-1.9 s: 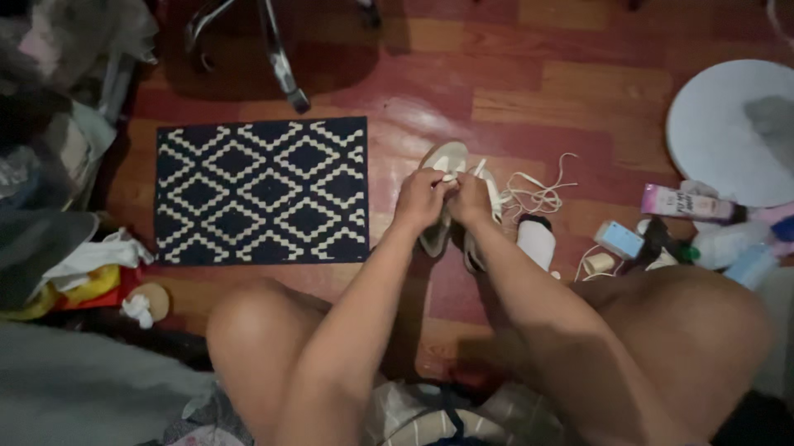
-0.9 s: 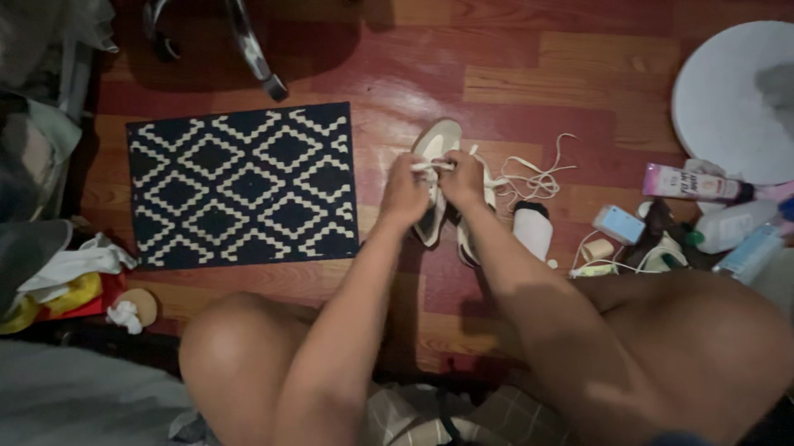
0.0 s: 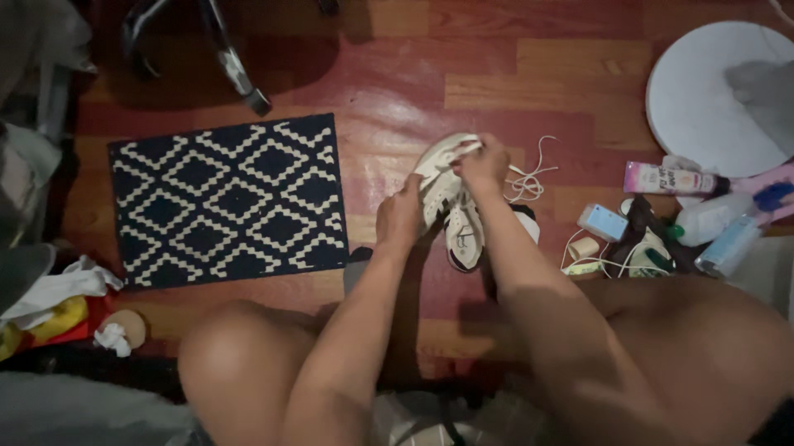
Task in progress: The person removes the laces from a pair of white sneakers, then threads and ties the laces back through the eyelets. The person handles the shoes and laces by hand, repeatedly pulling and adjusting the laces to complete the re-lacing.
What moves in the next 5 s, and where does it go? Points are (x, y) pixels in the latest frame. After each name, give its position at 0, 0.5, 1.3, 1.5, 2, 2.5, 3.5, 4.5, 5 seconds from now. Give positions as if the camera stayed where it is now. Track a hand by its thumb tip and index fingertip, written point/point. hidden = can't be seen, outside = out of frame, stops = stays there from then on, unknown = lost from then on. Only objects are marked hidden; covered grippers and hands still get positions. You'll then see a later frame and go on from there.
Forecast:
white sneaker with black stripes: (434, 181) (424, 212) (408, 231) (407, 242) (408, 241) (400, 235) (396, 227) (406, 214) (398, 221)
white shoelace: (457, 154) (453, 142) (417, 159) (410, 164) (413, 158) (410, 160) (408, 161) (442, 120) (463, 122)
left hand: (413, 202)/(417, 179) (395, 223)/(408, 201) (379, 241)/(391, 215) (374, 245)/(393, 217) (372, 243)/(394, 217) (382, 243)/(392, 217) (374, 242)/(377, 215) (376, 247)/(385, 223) (370, 226)/(373, 207)
right hand: (471, 154)/(464, 142) (454, 150)/(451, 156) (413, 200)/(412, 184) (420, 203)/(407, 189) (426, 194)/(423, 171) (419, 199)/(412, 181) (400, 200)/(406, 181) (433, 147)/(435, 140) (469, 140)/(463, 128)

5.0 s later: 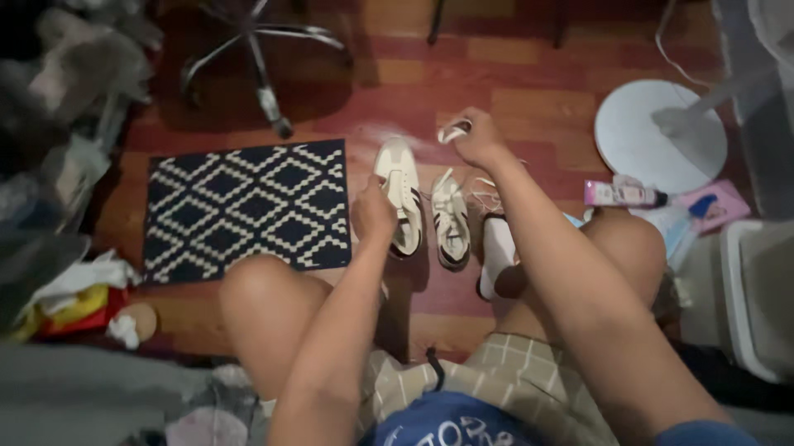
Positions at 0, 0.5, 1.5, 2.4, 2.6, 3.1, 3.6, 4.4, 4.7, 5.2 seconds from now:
white sneaker with black stripes: (399, 196) (407, 196) (404, 172) (408, 188) (409, 191) (415, 186) stops
white sneaker with black stripes: (450, 222) (450, 222) (449, 202) (442, 175) (444, 173) (452, 187) stops
white shoelace: (452, 134) (509, 129) (473, 183) (503, 168) (503, 168) (503, 168) (503, 168) (503, 168) (503, 168) (479, 165)
left hand: (378, 194)/(381, 179) (394, 193)/(396, 182) (436, 207)/(432, 196) (419, 205)/(419, 195) (421, 208)/(424, 196) (418, 190)/(419, 175) (381, 94)/(377, 60) (423, 141)/(422, 113) (430, 178)/(431, 142) (411, 181)/(410, 153)
right hand: (456, 131)/(452, 122) (568, 30)/(577, 26) (476, 194)/(478, 179) (457, 182)/(465, 173) (457, 186)/(463, 177) (462, 158)/(463, 153) (543, 105)/(541, 72) (516, 102)/(508, 100) (483, 178)/(474, 166) (469, 155)/(477, 149)

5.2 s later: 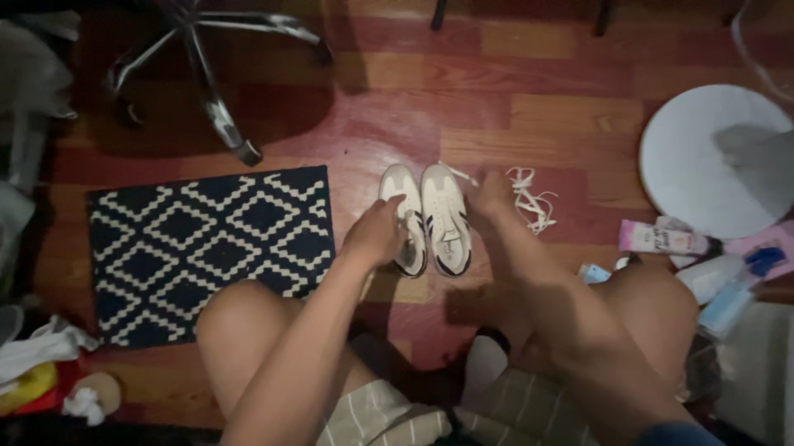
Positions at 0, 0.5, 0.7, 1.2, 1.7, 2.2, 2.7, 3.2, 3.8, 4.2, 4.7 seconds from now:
white shoelace: (478, 181) (434, 137) (416, 133) (411, 120) (448, 130) (432, 119) (410, 119) (409, 154) (413, 162) (399, 170) (388, 181)
left hand: (403, 231)/(402, 196) (370, 148)/(386, 154) (302, 131)/(329, 139) (372, 140)/(387, 147) (394, 171)/(394, 144) (350, 120)/(362, 143) (250, 101)/(270, 105) (349, 117)/(347, 121) (372, 168)/(380, 161) (378, 177)/(380, 167) (385, 185)/(384, 182)
right hand: (468, 184)/(477, 176) (466, 171)/(468, 163) (490, 167)/(491, 173) (419, 155)/(422, 158) (471, 145)/(472, 156) (462, 160)/(468, 168) (508, 160)/(511, 170) (472, 158)/(461, 166) (424, 171)/(429, 170) (420, 183)/(421, 179) (420, 184)/(420, 175)

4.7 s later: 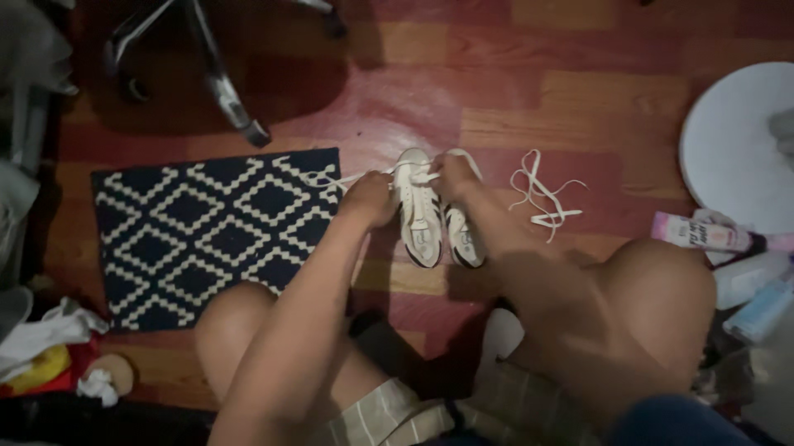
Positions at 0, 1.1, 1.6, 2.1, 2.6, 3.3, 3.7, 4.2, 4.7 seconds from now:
white sneaker with black stripes: (418, 208) (414, 205) (438, 223) (459, 278) (493, 302) (526, 347) (536, 322) (527, 316) (515, 324)
white shoelace: (399, 171) (383, 177) (415, 199) (460, 246) (511, 274) (552, 319) (560, 296) (539, 298) (521, 297)
left hand: (394, 193)/(392, 188) (405, 220)/(404, 219) (431, 236)/(426, 236) (446, 289)/(443, 280) (499, 315)/(500, 308) (547, 341)/(545, 336) (549, 320)/(542, 315) (523, 344)/(523, 339) (513, 355)/(511, 345)
right hand: (433, 183)/(435, 173) (428, 189)/(427, 173) (458, 240)/(467, 208) (481, 279)/(483, 266) (516, 313)/(515, 300) (557, 357)/(552, 346) (566, 335)/(565, 325) (539, 330)/(546, 319) (527, 325)/(530, 329)

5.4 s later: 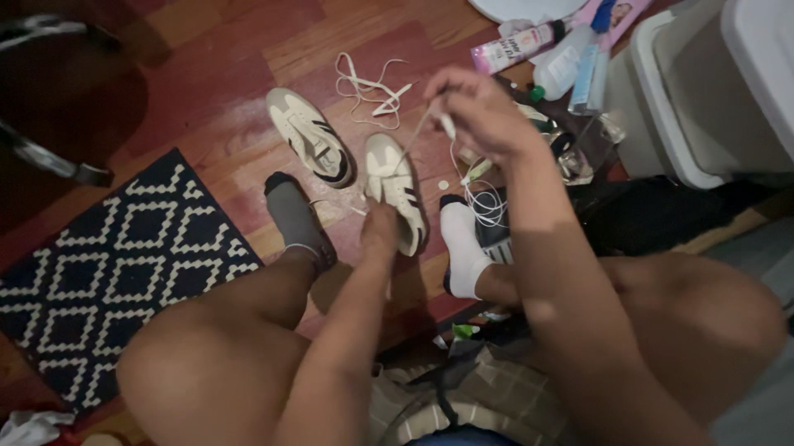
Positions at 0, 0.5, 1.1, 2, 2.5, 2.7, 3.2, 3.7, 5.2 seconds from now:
white sneaker with black stripes: (395, 192) (392, 192) (392, 193) (392, 184) (392, 176) (395, 183) (385, 183) (393, 198) (393, 198)
white shoelace: (409, 146) (402, 185) (385, 185) (386, 183) (381, 170) (386, 164) (391, 167) (403, 175) (378, 124)
left hand: (388, 214)/(381, 208) (386, 217)/(387, 204) (388, 212)/(393, 196) (400, 215)/(401, 190) (386, 200)/(382, 200) (387, 206)/(386, 203) (384, 210)/(381, 207) (367, 192)/(363, 187) (375, 112)/(380, 92)
right hand: (436, 105)/(428, 96) (427, 147)/(425, 148) (396, 178)/(402, 181) (401, 173)/(403, 177) (386, 179)/(385, 180) (392, 145)/(392, 158) (412, 132)/(407, 142) (436, 152)/(446, 154) (377, 146)/(392, 109)

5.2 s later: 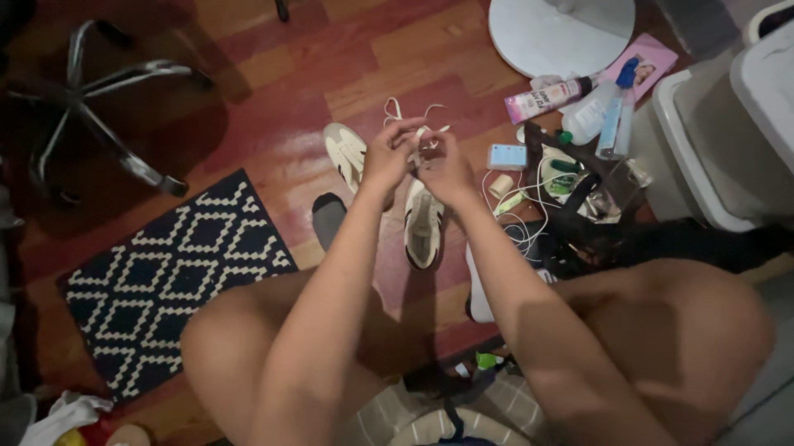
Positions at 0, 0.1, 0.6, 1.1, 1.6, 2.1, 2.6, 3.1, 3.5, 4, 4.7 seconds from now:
white shoelace: (417, 149) (419, 151) (421, 149) (417, 172) (432, 184) (428, 177) (429, 177) (429, 177) (426, 177) (426, 179) (425, 186)
left hand: (415, 138)/(421, 121) (414, 139)/(421, 122) (413, 140)/(419, 123) (399, 152)/(402, 141) (416, 239)/(421, 218) (423, 236)/(431, 213) (425, 234)/(432, 212) (423, 237)/(430, 216) (422, 235)/(429, 213) (426, 234)/(430, 214) (422, 221)/(421, 203)
right hand: (414, 167)/(431, 137) (420, 168)/(435, 142) (417, 181)/(417, 179) (428, 200)/(434, 202) (436, 187)/(443, 184) (430, 182)/(433, 175) (428, 184)/(431, 180) (424, 183)/(426, 178) (423, 184)/(423, 178) (423, 188)/(426, 188) (428, 201)/(429, 196)

